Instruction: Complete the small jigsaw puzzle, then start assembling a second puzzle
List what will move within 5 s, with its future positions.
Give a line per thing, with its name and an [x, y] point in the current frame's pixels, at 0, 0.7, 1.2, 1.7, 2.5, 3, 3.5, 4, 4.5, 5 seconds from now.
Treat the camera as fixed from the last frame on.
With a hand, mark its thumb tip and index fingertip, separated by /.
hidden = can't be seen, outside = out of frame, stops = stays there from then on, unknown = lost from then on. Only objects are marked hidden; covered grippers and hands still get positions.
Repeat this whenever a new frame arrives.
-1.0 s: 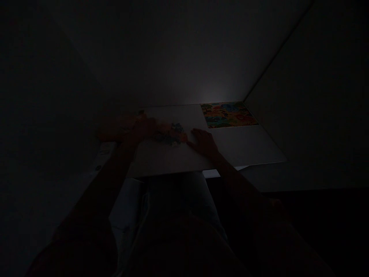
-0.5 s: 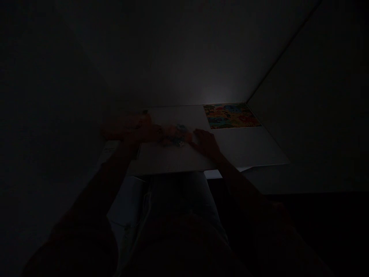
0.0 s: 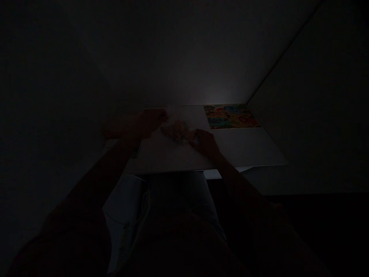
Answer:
clear plastic bag: [175, 125] [166, 114] [126, 93] hidden hidden hidden hidden hidden hidden hidden
pile of colorful puzzle pieces: [178, 132] [182, 134] [177, 134] [178, 134] [176, 129] [177, 124] stops
dark red puzzle piece: hidden hidden hidden hidden hidden [190, 134] [193, 139] [191, 142] [191, 142] [194, 143]
right hand: [190, 141]/[193, 133] [189, 141]/[193, 131] [189, 141]/[193, 131] [189, 141]/[193, 132] [182, 135]/[183, 125] [192, 137]/[192, 132] [194, 141]/[195, 136] [191, 143]/[195, 139] [191, 145]/[195, 141] [194, 144]/[199, 138]

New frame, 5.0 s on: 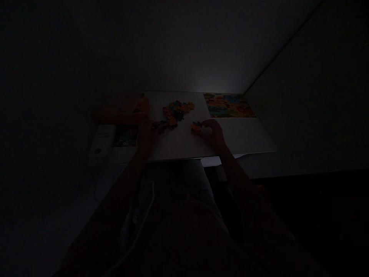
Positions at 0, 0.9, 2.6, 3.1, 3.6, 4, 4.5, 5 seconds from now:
orange multicolored puzzle piece: [197, 125] [202, 129] [230, 130] stops
dark red puzzle piece: [195, 131] [194, 131] [193, 138] [189, 137] stops
dark puzzle piece with red patch: hidden hidden hidden hidden [175, 129] [176, 128] [196, 113] [214, 107]
left hand: [161, 126]/[159, 125] [166, 130]/[161, 122] [169, 130]/[162, 125] [168, 130]/[161, 123] [171, 135]/[168, 125] [173, 136]/[167, 123] [168, 132]/[163, 123] [171, 131]/[164, 124]
right hand: [195, 132]/[200, 126] [196, 134]/[200, 128] [213, 143]/[216, 132] [185, 158]/[182, 140] [179, 138]/[179, 123] [176, 135]/[173, 122] [195, 122]/[197, 105] [215, 118]/[216, 96]

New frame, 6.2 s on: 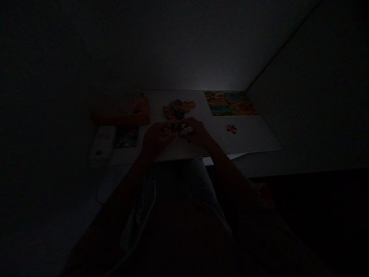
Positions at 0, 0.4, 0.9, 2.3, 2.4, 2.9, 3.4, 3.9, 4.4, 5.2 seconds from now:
dark green puzzle piece: [177, 128] [195, 119] [236, 126] [232, 130] [232, 130] [232, 130] [232, 130] [232, 130] [232, 130] hidden
blue and orange puzzle piece: hidden [173, 127] [172, 125] [196, 125] [191, 134] stops
red and green puzzle piece: hidden hidden hidden hidden hidden hidden [172, 127] [172, 129] [172, 127] [227, 122]
left hand: [174, 135]/[167, 125] [173, 133]/[166, 124] [173, 133]/[166, 124] [168, 132]/[162, 125] [168, 132]/[161, 126] [167, 132]/[161, 122] [169, 134]/[167, 124] [170, 136]/[171, 124] [172, 137]/[169, 122] [174, 138]/[169, 126]
right hand: [178, 136]/[177, 123] [195, 129]/[196, 113] [234, 131]/[241, 124] [200, 127]/[202, 125] [195, 132]/[199, 130] [197, 133]/[198, 130] [169, 130]/[172, 128] [175, 130]/[180, 128] [172, 131]/[176, 127] [222, 121]/[225, 122]

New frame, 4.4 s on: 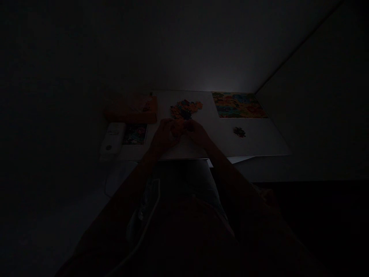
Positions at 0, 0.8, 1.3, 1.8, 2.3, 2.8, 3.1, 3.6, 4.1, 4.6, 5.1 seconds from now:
red and green puzzle piece: [180, 126] [235, 123] [239, 131] stops
dark patterned puzzle piece: hidden [180, 132] [180, 131] [182, 131] [205, 125] [197, 136] hidden hidden hidden hidden hidden
orange-backed puzzle piece: hidden hidden hidden hidden [180, 131] [180, 132] [183, 133] [197, 134] stops
left hand: [178, 136]/[176, 122] [180, 137]/[176, 126] [180, 137]/[176, 127] [181, 138]/[176, 129] [180, 136]/[176, 127] [180, 137]/[176, 128] [182, 137]/[177, 128] [183, 137]/[176, 129] [183, 129]/[177, 118] [175, 119]/[173, 120] [168, 123]/[169, 128]
right hand: [179, 130]/[182, 127] [230, 123]/[233, 124] [237, 132]/[236, 131] [185, 132]/[188, 134] [211, 123]/[210, 123] [200, 130]/[199, 129] [190, 138]/[187, 128] [195, 130]/[197, 129] [205, 131]/[204, 129] [205, 131]/[205, 130] [201, 131]/[201, 131]

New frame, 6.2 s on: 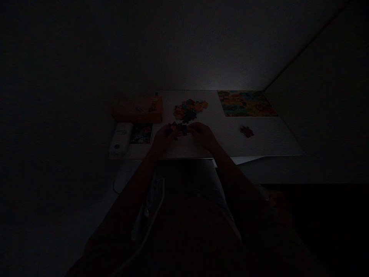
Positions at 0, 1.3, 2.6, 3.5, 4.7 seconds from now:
dark blue puzzle piece: [183, 129] [254, 128] [255, 129] hidden hidden
right hand: [186, 128]/[187, 130] [262, 126]/[262, 128] [243, 136]/[251, 120] [186, 135]/[188, 134] unknown

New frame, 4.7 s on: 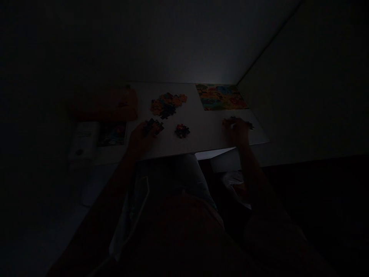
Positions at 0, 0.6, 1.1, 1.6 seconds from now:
dark multicolored puzzle piece: [157, 127] [164, 126] [221, 115] [228, 123]

